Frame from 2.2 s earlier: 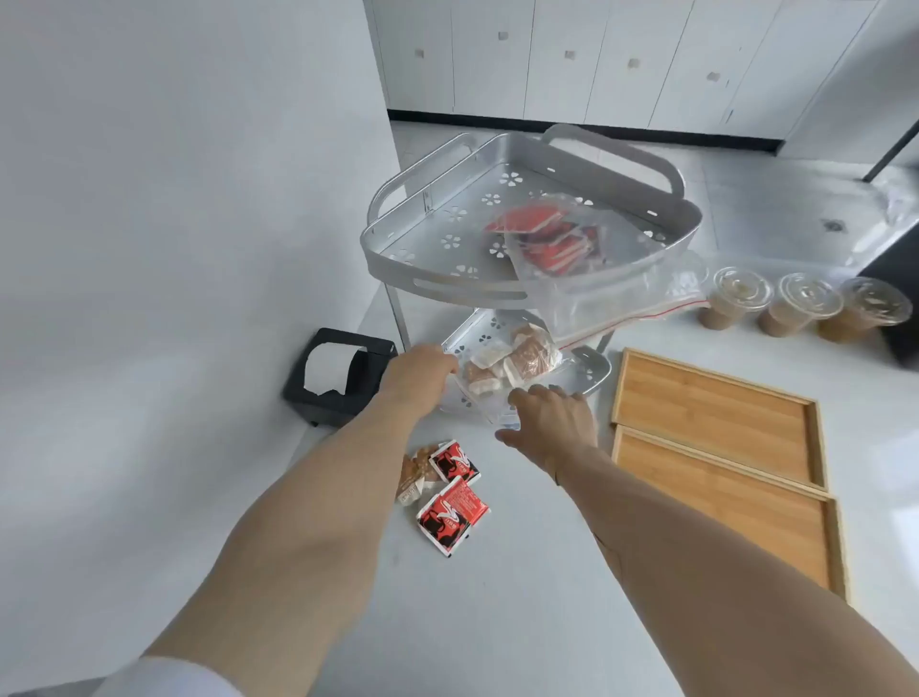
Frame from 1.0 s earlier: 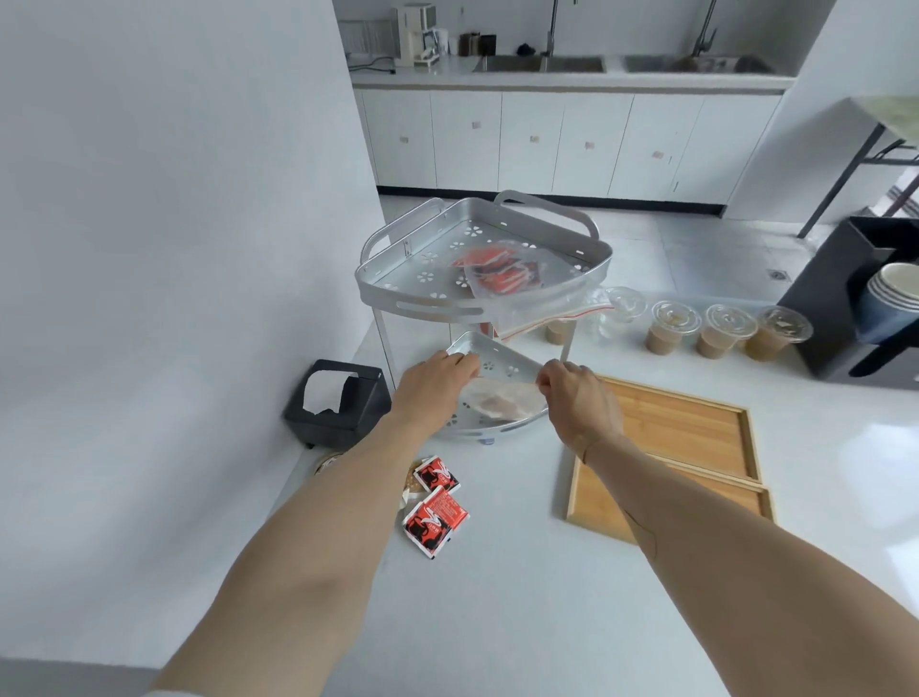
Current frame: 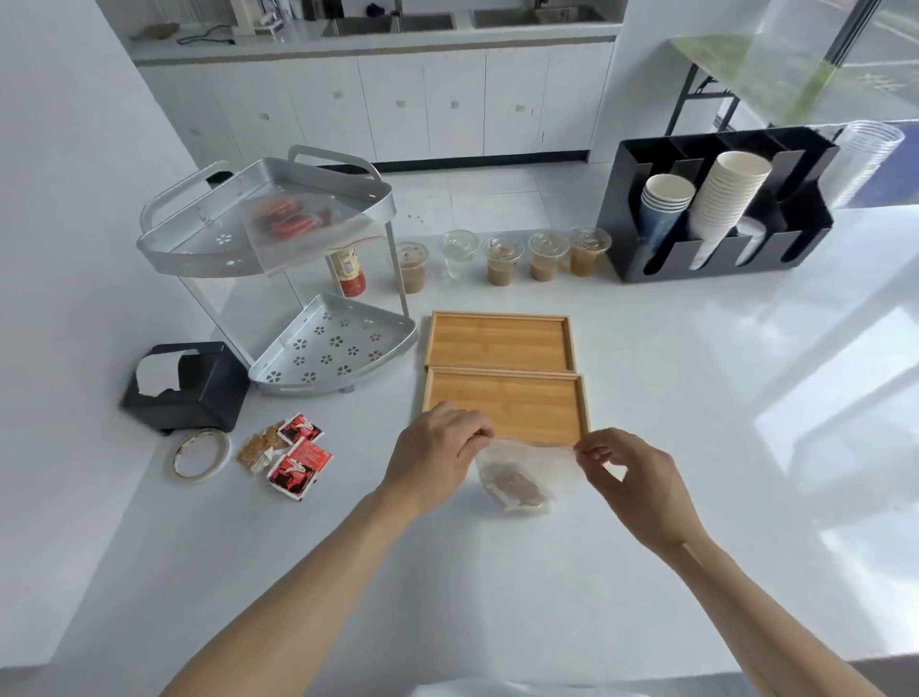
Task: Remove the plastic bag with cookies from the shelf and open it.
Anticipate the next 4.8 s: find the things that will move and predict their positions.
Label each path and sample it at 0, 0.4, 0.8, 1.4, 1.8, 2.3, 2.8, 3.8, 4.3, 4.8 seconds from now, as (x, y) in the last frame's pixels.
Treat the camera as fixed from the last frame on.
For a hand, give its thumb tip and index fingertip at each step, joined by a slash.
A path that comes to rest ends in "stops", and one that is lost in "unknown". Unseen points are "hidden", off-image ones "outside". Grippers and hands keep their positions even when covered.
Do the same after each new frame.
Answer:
clear zip bag (cookie bag): (526, 471) (540, 500) (524, 504) (527, 516) (528, 521) (535, 520) (537, 522) (541, 516) (525, 513) (527, 451)
bunch of wrapped cookies: (517, 489) (536, 512) hidden hidden hidden hidden hidden (518, 533) (507, 514) (503, 457)
left hand: (483, 432)/(485, 436) (506, 455)/(504, 456) (531, 481)/(530, 502) (521, 490)/(520, 509) (531, 497)/(527, 513) (546, 498)/(537, 510) (540, 498)/(534, 513) (534, 471)/(518, 488) (470, 488)/(475, 503) (472, 485)/(471, 466)
right hand: (584, 461)/(577, 459) (573, 507)/(570, 496) (560, 515)/(550, 504) (529, 507)/(526, 501) (535, 510)/(533, 519) (535, 484)/(539, 515) (547, 501)/(553, 522) (555, 428)/(586, 468) (531, 443)/(536, 467) (528, 403)/(537, 423)

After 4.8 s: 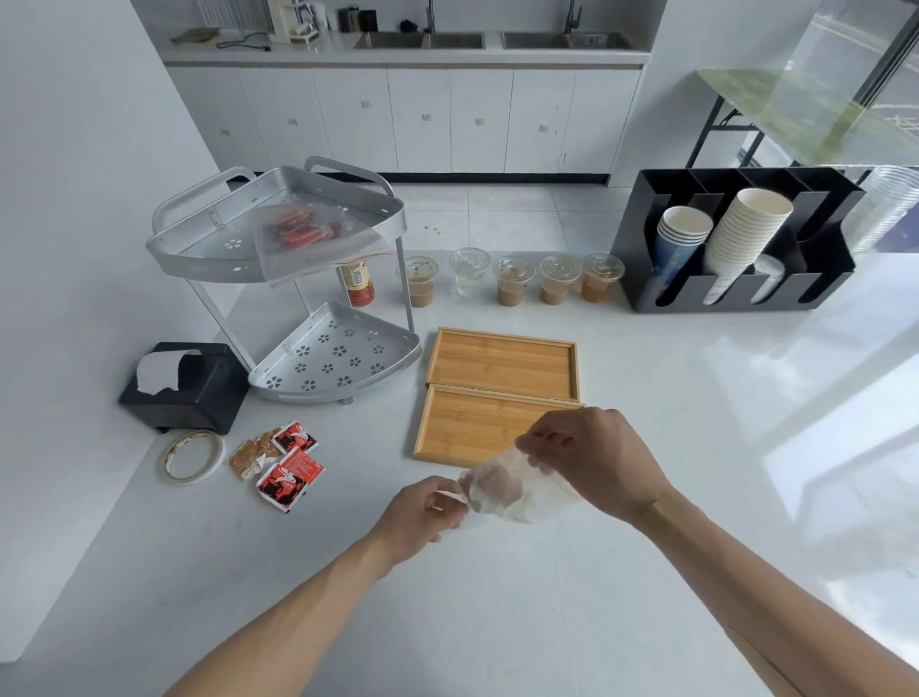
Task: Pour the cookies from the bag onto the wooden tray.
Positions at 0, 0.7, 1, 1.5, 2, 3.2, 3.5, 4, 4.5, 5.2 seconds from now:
clear zip bag (cookie bag): (520, 484) (558, 427) (525, 399) (494, 387) (490, 371) (507, 346) (523, 348) (533, 385) (489, 451) (271, 562)
bunch of wrapped cookies: (494, 489) (517, 452) (480, 427) (445, 411) (452, 393) (492, 430) (495, 428) (497, 420) stops
left hand: (462, 513)/(462, 493) (485, 457)/(482, 461) (442, 423)/(434, 423) (428, 376)/(431, 370) (452, 342)/(459, 342) (487, 313)/(493, 315) (502, 310)/(506, 313) (462, 350)/(470, 352) (398, 420)/(401, 423) (244, 543)/(232, 519)
right hand: (523, 437)/(531, 459) (558, 377)/(562, 393) (568, 373)/(566, 377) (537, 413)/(537, 399) (522, 424)/(525, 405) (527, 409)/(531, 392) (545, 409)/(548, 388) (566, 409)/(565, 408) (527, 416)/(529, 424) (363, 510)/(361, 491)

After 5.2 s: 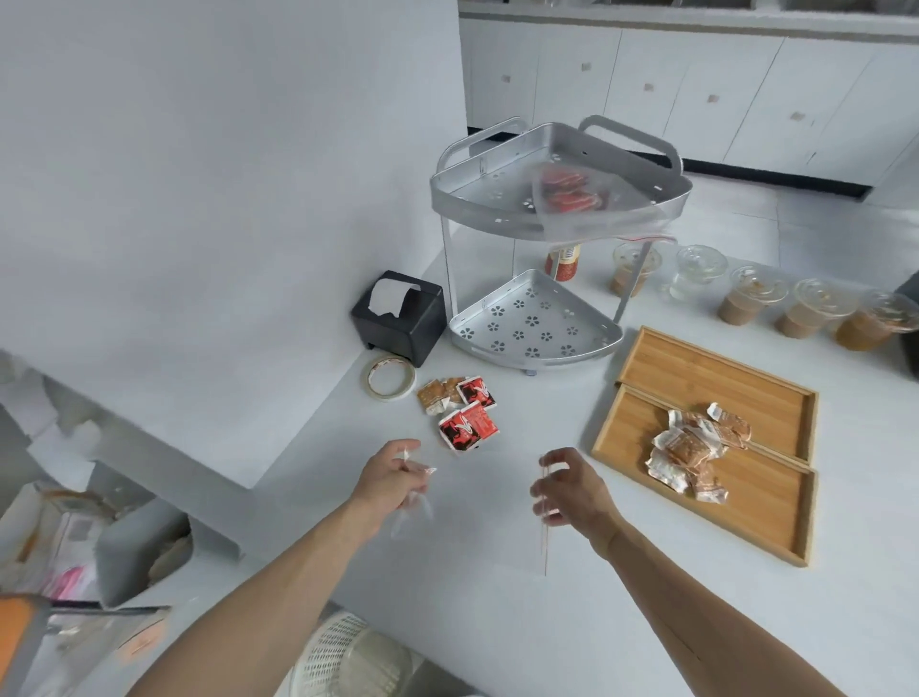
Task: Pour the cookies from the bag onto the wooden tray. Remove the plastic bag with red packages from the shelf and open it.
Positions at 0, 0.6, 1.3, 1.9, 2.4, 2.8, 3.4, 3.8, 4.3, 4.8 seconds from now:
clear zip bag (cookie bag): (474, 510) (394, 535) (401, 517) stops
clear zip bag (red packet bag): (592, 205) (592, 205) (592, 205) (592, 205) (610, 188) (718, 119) (786, 496) (771, 616) (799, 637) (785, 624)
bunch of red packets: (569, 191) (569, 191) (569, 191) (569, 191) (611, 185) (655, 180) (745, 516) (750, 631) (785, 661) (765, 653)
left hand: (430, 475)/(422, 449) (365, 490)/(350, 469) (385, 435)/(375, 408) (514, 247)/(516, 187) (560, 187)/(562, 185) (656, 86)/(655, 90) (726, 455)/(728, 455) (722, 547)/(724, 533) (813, 582)/(808, 600) (780, 601)/(784, 615)
right hand: (541, 490)/(542, 470) (457, 523)/(461, 501) (500, 453)/(512, 432) (660, 256)/(696, 202) (676, 203)/(670, 203) (846, 83)/(859, 86) (892, 518)/(888, 515) (847, 637)/(852, 644) (856, 648)/(850, 669) (817, 664)/(822, 681)

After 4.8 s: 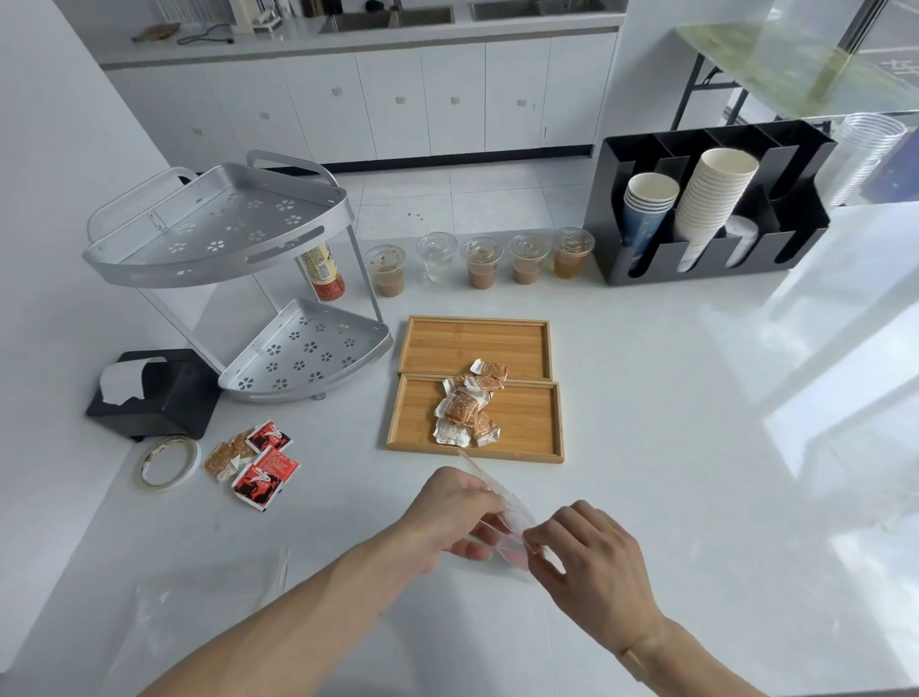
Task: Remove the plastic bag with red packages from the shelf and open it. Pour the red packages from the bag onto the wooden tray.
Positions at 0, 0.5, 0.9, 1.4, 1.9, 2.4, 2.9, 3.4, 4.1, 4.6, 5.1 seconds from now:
clear zip bag (red packet bag): (510, 520) (501, 523) (496, 514) (498, 513) (502, 503) (523, 522) (495, 471) (517, 397) (451, 320) (446, 310) (440, 297)
bunch of red packets: (514, 549) (507, 546) (501, 543) (494, 539) (501, 520) (514, 541) (509, 472) (499, 419) (419, 332) (442, 323) (453, 326)
left hand: (501, 505)/(507, 514) (519, 498)/(514, 511) (518, 492)/(503, 502) (496, 490)/(497, 507) (457, 473)/(441, 490) (512, 492)/(500, 517) (438, 487)/(438, 479) (468, 432)/(468, 432) (391, 304)/(395, 302) (413, 274)/(417, 272) (419, 251)/(424, 249)
right hand: (533, 539)/(539, 550) (501, 476)/(501, 497) (504, 477)/(509, 493) (510, 492)/(518, 513) (574, 477)/(600, 482) (518, 444)/(533, 471) (510, 424)/(515, 437) (533, 341)/(538, 347) (508, 318)/(506, 298) (492, 323)/(488, 313) (480, 328)/(477, 315)

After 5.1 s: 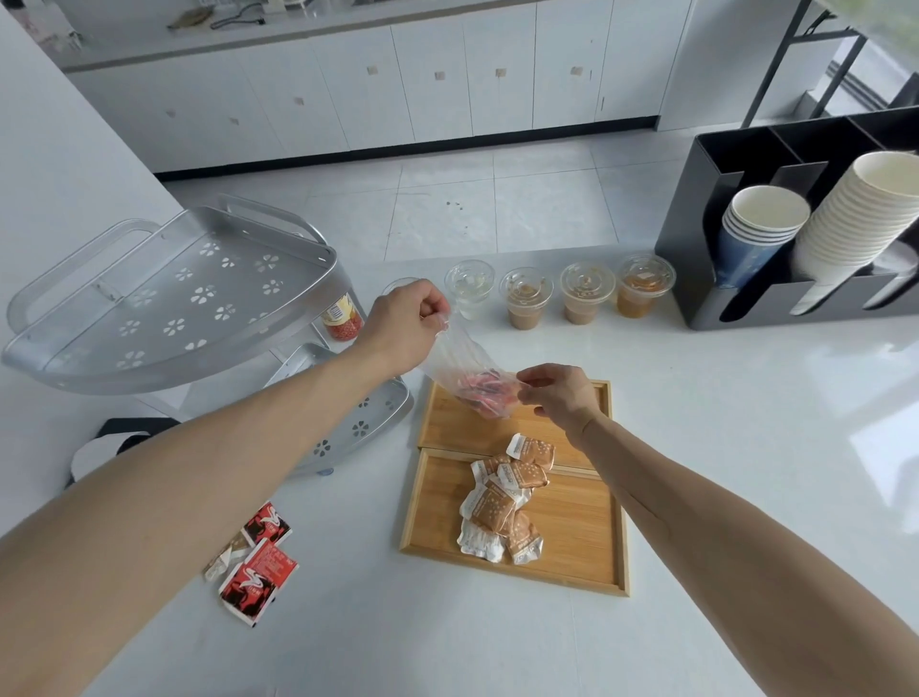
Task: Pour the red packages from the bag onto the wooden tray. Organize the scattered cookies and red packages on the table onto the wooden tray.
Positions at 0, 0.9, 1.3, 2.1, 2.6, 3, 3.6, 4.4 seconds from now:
clear zip bag (red packet bag): (468, 368) (453, 357) (439, 403) (267, 644) outside outside outside outside
bunch of red packets: (485, 391) (484, 417) stops
left hand: (440, 316)/(445, 314) (411, 295)/(419, 295) (375, 352)/(376, 352) (165, 605)/(165, 615) outside outside (171, 629)/(167, 626) (217, 567)/(207, 540)
right hand: (520, 400)/(517, 381) (506, 388)/(503, 371) (525, 377)/(526, 378) (335, 569)/(343, 564) (293, 689)/(295, 674) (342, 678)/(341, 667) (307, 596)/(324, 573) (232, 524)/(230, 514)

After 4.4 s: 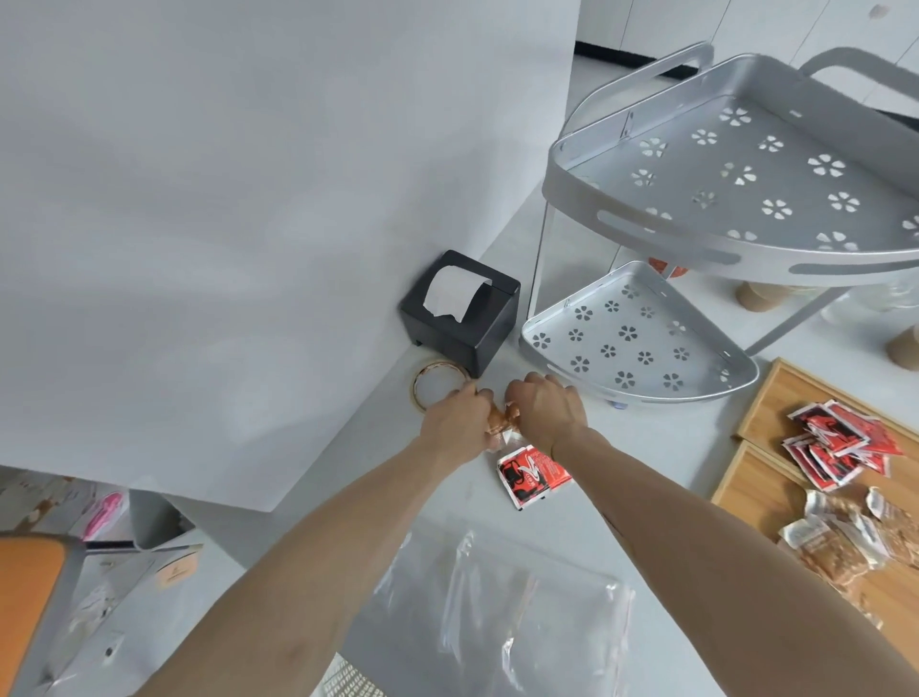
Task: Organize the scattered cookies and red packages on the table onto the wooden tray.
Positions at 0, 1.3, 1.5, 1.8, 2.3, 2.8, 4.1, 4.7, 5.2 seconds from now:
single wrapped cookie: (494, 427) (518, 451) (536, 437) (670, 472) (779, 522) (763, 510) (778, 525) (771, 518) (771, 518)
single wrapped cookie: (510, 420) (659, 547) (692, 572) (818, 635) outside (907, 547) (913, 627) outside outside
red and black packet: (523, 477) (523, 477) (523, 477) (523, 477) (523, 477) (523, 477) (523, 477) (523, 477) (521, 497)
red and black packet: (567, 441) (567, 441) (567, 441) (567, 441) (567, 441) (567, 441) (567, 441) (567, 441) (580, 457)
left hand: (494, 437)/(486, 406) (506, 452)/(512, 445) (525, 435)/(531, 417) (667, 475)/(677, 455) (779, 536)/(791, 510) (763, 524)/(765, 489) (760, 530)/(773, 486) (526, 505)/(523, 463) (508, 514)/(506, 463)
right hand: (520, 406)/(513, 394) (660, 537)/(658, 524) (693, 561)/(693, 546) (833, 626)/(820, 601) outside (902, 534)/(887, 496) outside (683, 546)/(683, 516) (594, 480)/(579, 445)

